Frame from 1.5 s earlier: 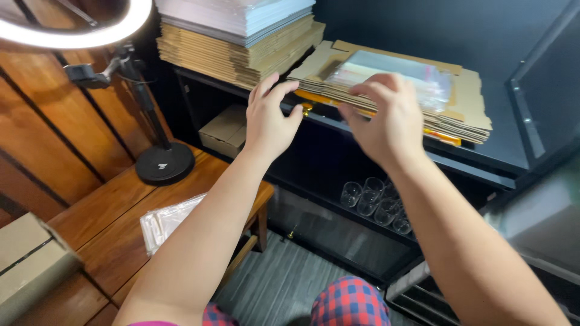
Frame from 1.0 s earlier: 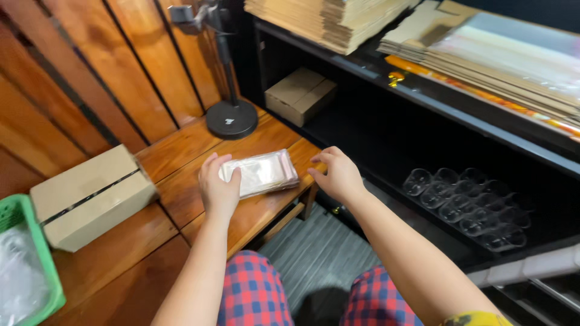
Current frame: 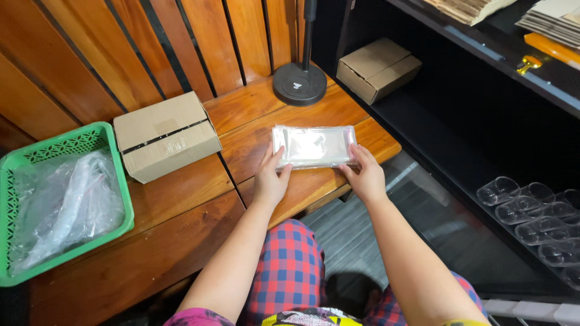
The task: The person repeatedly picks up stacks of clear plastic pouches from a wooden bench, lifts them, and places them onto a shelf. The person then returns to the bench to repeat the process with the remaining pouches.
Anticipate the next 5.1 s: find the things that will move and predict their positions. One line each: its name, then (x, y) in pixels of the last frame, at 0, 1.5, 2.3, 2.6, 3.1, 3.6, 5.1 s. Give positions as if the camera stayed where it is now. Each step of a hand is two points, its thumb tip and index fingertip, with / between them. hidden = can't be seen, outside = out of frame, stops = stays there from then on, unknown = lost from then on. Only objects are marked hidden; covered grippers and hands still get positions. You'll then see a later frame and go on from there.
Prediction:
stack of clear plastic pouches: (314, 146) (315, 146) (316, 146) (317, 144) (326, 142) (376, 113) outside
left hand: (290, 167)/(283, 148) (286, 167)/(272, 148) (285, 154)/(275, 145) (289, 149)/(279, 141) (294, 148)/(281, 134) (326, 127)/(315, 99) outside
right hand: (339, 166)/(351, 145) (343, 164)/(352, 149) (344, 165)/(353, 147) (345, 165)/(354, 149) (360, 161)/(369, 144) (423, 140)/(436, 123) outside

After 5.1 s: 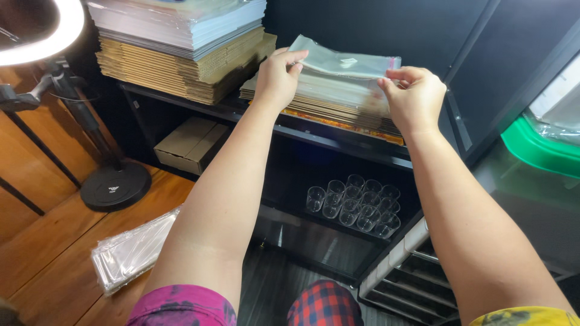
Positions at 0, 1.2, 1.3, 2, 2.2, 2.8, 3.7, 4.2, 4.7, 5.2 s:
stack of clear plastic pouches: (345, 62) (332, 75) stops
stack of clear plastic pouches: (140, 246) (140, 246) (140, 246) (140, 246) (140, 246) (121, 251) (129, 244) stops
left hand: (297, 66)/(307, 53) (210, 161)/(204, 148) (187, 187)/(180, 176) (94, 285)/(84, 280) (94, 289)/(85, 283) (119, 283)/(99, 270) (122, 276)/(111, 261) (123, 278)/(107, 261) stops
right hand: (379, 78)/(386, 73) (304, 163)/(288, 160) (282, 184)/(268, 181) (227, 223)/(211, 210) (221, 229)/(204, 218) (186, 243)/(186, 211) (188, 239)/(187, 219) stops

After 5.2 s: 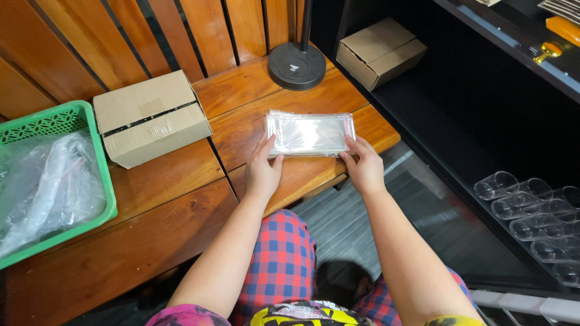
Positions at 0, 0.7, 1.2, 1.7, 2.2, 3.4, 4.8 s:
stack of clear plastic pouches: (310, 133) (310, 135) (311, 135) (315, 135) (400, 99) outside outside
left hand: (282, 157)/(274, 136) (281, 159)/(273, 137) (281, 157)/(273, 136) (286, 156)/(277, 131) (342, 127)/(332, 89) outside outside
right hand: (341, 153)/(347, 136) (341, 154)/(347, 136) (342, 153)/(349, 133) (350, 148)/(358, 125) (453, 122)/(476, 98) outside outside

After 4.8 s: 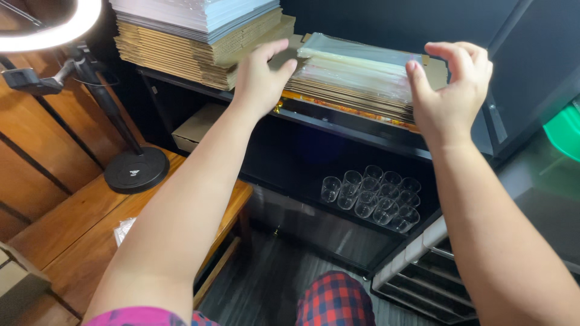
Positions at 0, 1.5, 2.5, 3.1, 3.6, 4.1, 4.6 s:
stack of clear plastic pouches: (125, 231) (148, 231) (148, 228) (149, 229) (150, 229) (148, 227) (146, 227)
left hand: (294, 64)/(288, 42) (158, 259)/(127, 243) (146, 250)/(111, 248) (138, 254)/(116, 248) (136, 252)/(121, 249) (129, 245)/(118, 241) (134, 237)/(124, 233)
right hand: (411, 64)/(425, 53) (200, 237)/(203, 210) (200, 230)/(204, 217) (206, 224)/(205, 218) (206, 225)/(205, 217) (205, 224)/(205, 216) (204, 225)/(205, 206)

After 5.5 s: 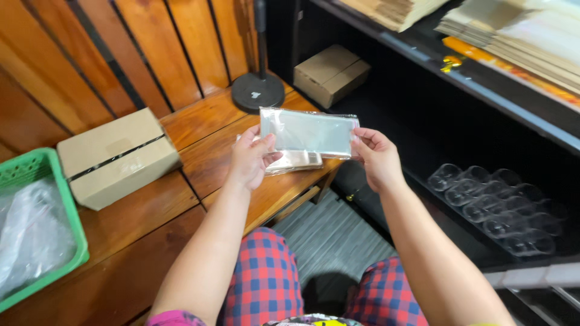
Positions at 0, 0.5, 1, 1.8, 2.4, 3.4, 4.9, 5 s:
stack of clear plastic pouches: (309, 133) (426, 73) outside outside outside outside stops
stack of clear plastic pouches: (292, 160) (292, 160) (292, 160) (292, 160) (292, 160) (292, 160) (268, 154) (268, 155)
left hand: (273, 134)/(266, 124) (366, 67)/(358, 52) outside outside outside (268, 156)/(269, 151) (234, 170)/(226, 160) (235, 171)/(225, 160)
right hand: (350, 139)/(354, 130) (504, 99)/(510, 76) outside outside outside (380, 125)/(382, 117) (306, 161)/(312, 156) (306, 161)/(312, 156)

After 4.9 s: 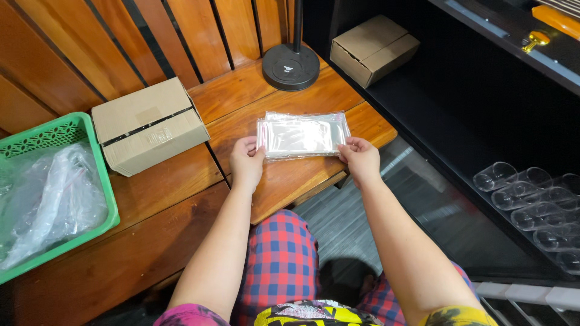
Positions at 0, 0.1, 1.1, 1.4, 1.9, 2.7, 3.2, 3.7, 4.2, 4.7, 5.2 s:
stack of clear plastic pouches: (302, 136) (301, 137) (298, 137) (298, 136) (298, 136) (297, 136) (298, 135) (319, 107) (540, 27) outside outside
left hand: (263, 148)/(255, 137) (265, 149)/(255, 136) (263, 149)/(254, 134) (263, 149)/(255, 134) (263, 149)/(256, 134) (263, 149)/(256, 134) (261, 146)/(254, 131) (278, 135)/(264, 111) (388, 85)/(370, 36) outside outside
right hand: (339, 144)/(346, 140) (339, 145)/(346, 140) (337, 148)/(344, 140) (336, 147)/(344, 140) (337, 147)/(344, 140) (336, 147)/(343, 140) (339, 147)/(344, 140) (368, 122)/(376, 109) (556, 80)/outside outside outside

